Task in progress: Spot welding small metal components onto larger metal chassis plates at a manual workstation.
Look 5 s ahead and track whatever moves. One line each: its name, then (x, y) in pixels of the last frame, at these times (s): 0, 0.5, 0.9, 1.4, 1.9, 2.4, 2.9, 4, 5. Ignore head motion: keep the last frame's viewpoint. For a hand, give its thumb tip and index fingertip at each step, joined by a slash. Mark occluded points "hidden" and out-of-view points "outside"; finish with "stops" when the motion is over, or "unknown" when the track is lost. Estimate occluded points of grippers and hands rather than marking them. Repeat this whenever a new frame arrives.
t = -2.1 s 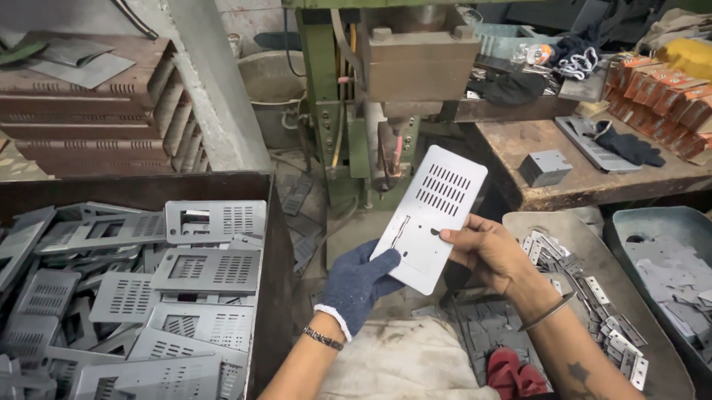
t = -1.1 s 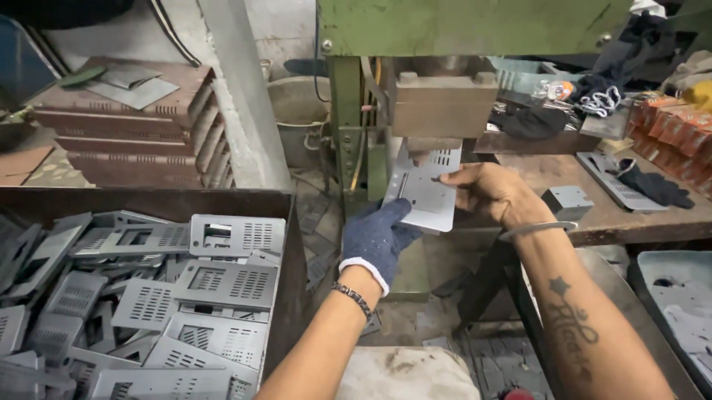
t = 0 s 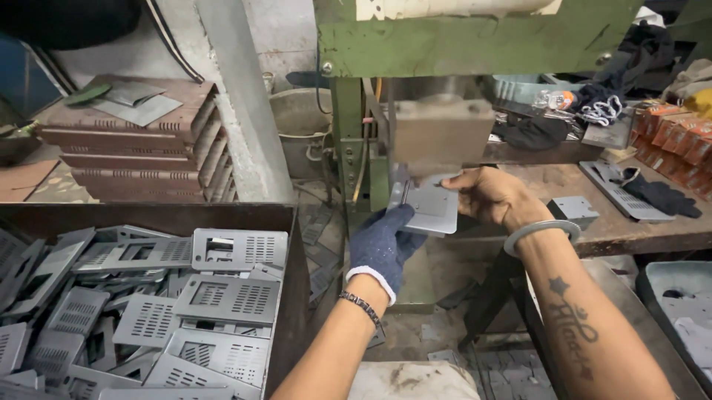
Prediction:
gray vented chassis plate with hinged flap: (427, 200) (427, 203) (432, 192) (431, 199) (472, 206) (494, 261) (484, 271) (478, 271) (485, 261)
left hand: (405, 209)/(404, 204) (404, 216)/(404, 211) (409, 211)/(409, 205) (408, 208)/(408, 203) (415, 246)/(416, 227) (439, 285)/(426, 259) (399, 255)/(404, 249) (397, 256)/(401, 250) (450, 331)/(441, 304)
right hand: (448, 183)/(442, 177) (453, 179)/(450, 171) (454, 176)/(449, 173) (459, 175)/(454, 169) (495, 211)/(482, 192) (512, 272)/(499, 256) (512, 283)/(501, 268) (507, 286)/(495, 270) (502, 278)/(492, 265)

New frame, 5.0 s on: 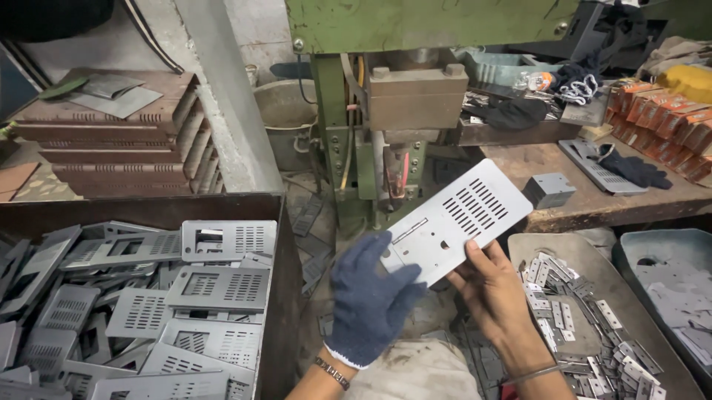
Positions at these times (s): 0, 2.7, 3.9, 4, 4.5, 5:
gray vented chassis plate with window: (218, 287) (260, 255) (363, 241) (367, 240) (371, 233) (370, 219)
small silver hinge: hidden hidden (391, 266) (395, 263) (397, 258) (399, 238)
left hand: (423, 291)/(414, 266) (252, 274)/(263, 251) (363, 269)/(369, 257) (364, 265)/(370, 253) (354, 257)/(363, 245) (357, 241)/(366, 236)
right hand: (474, 243)/(465, 232) (562, 308)/(552, 293) (435, 285)/(443, 271) (432, 287)/(432, 279) (436, 280)/(432, 274) (441, 257)/(436, 252)

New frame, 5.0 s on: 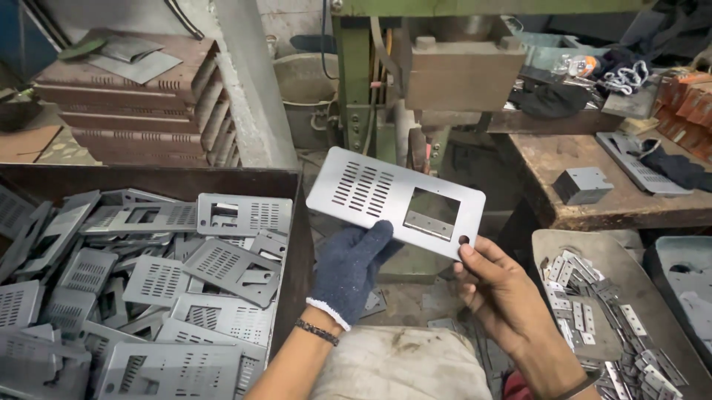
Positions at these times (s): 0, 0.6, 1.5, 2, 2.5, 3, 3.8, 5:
gray vented chassis plate with window: (395, 203) (397, 175) (404, 144) (401, 140) (413, 144) (415, 146) (394, 141) (374, 187)
small silver hinge: (428, 226) (430, 192) (442, 161) (430, 146) (445, 152) (445, 158) (419, 153) hidden
left hand: (383, 226)/(393, 221) (383, 194)/(385, 184) (394, 150)/(393, 148) (367, 144)/(371, 147) (381, 145)/(381, 147) (381, 145)/(386, 146) (365, 145)/(364, 142) (363, 175)/(374, 169)
right hand: (469, 249)/(463, 243) (472, 206)/(469, 205) (470, 160)/(467, 161) (466, 160)/(467, 164) (483, 165)/(483, 171) (482, 167)/(479, 171) (461, 162)/(457, 166) (614, 184)/(639, 187)

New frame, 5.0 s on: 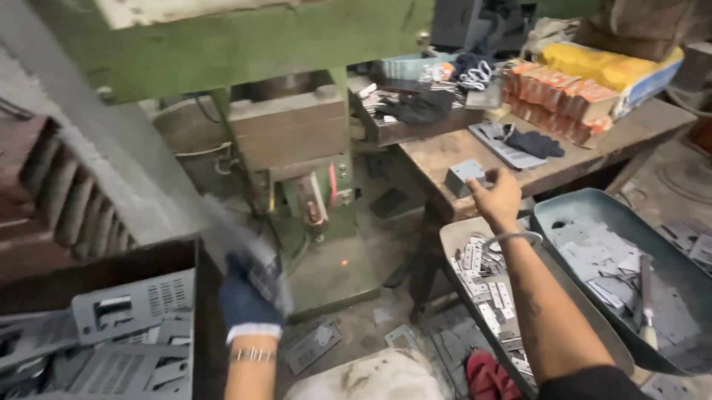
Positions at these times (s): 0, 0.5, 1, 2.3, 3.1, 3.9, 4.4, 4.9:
gray vented chassis plate with window: (249, 253) (298, 301) (350, 351) (345, 301) (343, 297) (343, 291) (324, 227) (313, 220)
small notched gray metal flap: hidden hidden (377, 229) (340, 331) (338, 326) (339, 321) (326, 244) (316, 228)
right hand: (467, 181)/(485, 178) (456, 186)/(486, 168) (391, 247)/(409, 199) (365, 311)/(363, 292) (363, 306)/(360, 287) (361, 301)/(358, 284) (350, 216)/(345, 204) (335, 202)/(337, 199)

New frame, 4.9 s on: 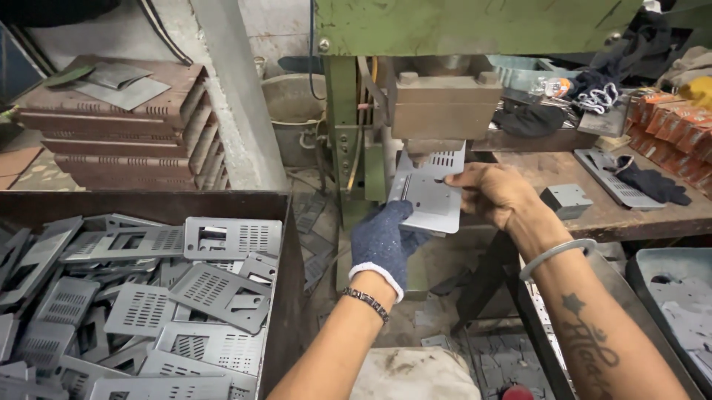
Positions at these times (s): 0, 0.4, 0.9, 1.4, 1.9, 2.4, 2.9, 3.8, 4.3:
gray vented chassis plate with window: (428, 189) (428, 195) (426, 184) (424, 192) (424, 184) (428, 178) (425, 189) (492, 249) (460, 315)
small notched gray metal flap: (429, 197) (429, 195) (428, 190) (426, 192) (425, 189) (430, 182) (428, 188) (433, 225) (437, 257)
left hand: (404, 205)/(409, 202) (403, 203)/(408, 200) (405, 200)/(404, 197) (402, 203)/(403, 197) (397, 211)/(398, 198) (400, 203)/(399, 189) (399, 202)/(396, 188) (396, 244)/(399, 226) (386, 234)/(388, 226)
right hand: (451, 178)/(453, 177) (451, 176)/(456, 173) (452, 170)/(451, 167) (453, 172)/(452, 160) (449, 171)/(448, 166) (454, 164)/(454, 160) (455, 157)/(452, 153) (489, 266)/(502, 249) (480, 306)/(479, 295)

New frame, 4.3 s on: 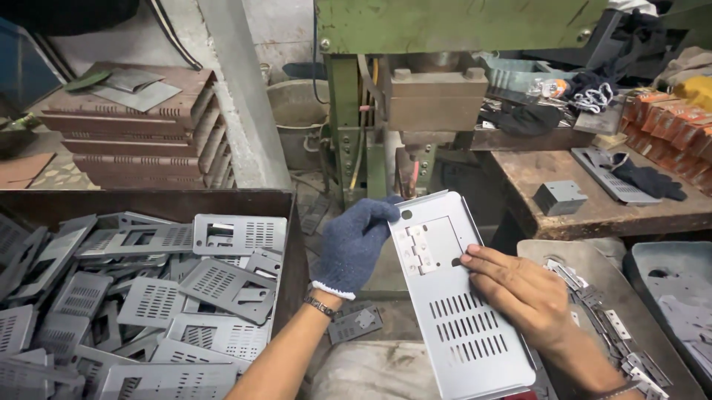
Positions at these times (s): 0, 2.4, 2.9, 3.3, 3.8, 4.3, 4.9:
gray vented chassis plate with window: (227, 291) (293, 266) (402, 320) (406, 322) (416, 268) (385, 255) (377, 251)
small silver hinge: hidden hidden (416, 283) (428, 286) (443, 265) (415, 265) (412, 266)
left hand: (389, 222)/(391, 214) (258, 254)/(271, 250) (386, 285)/(391, 279) (395, 294)/(407, 287) (403, 270)/(400, 265) (389, 275)/(389, 267) (391, 271)/(388, 263)

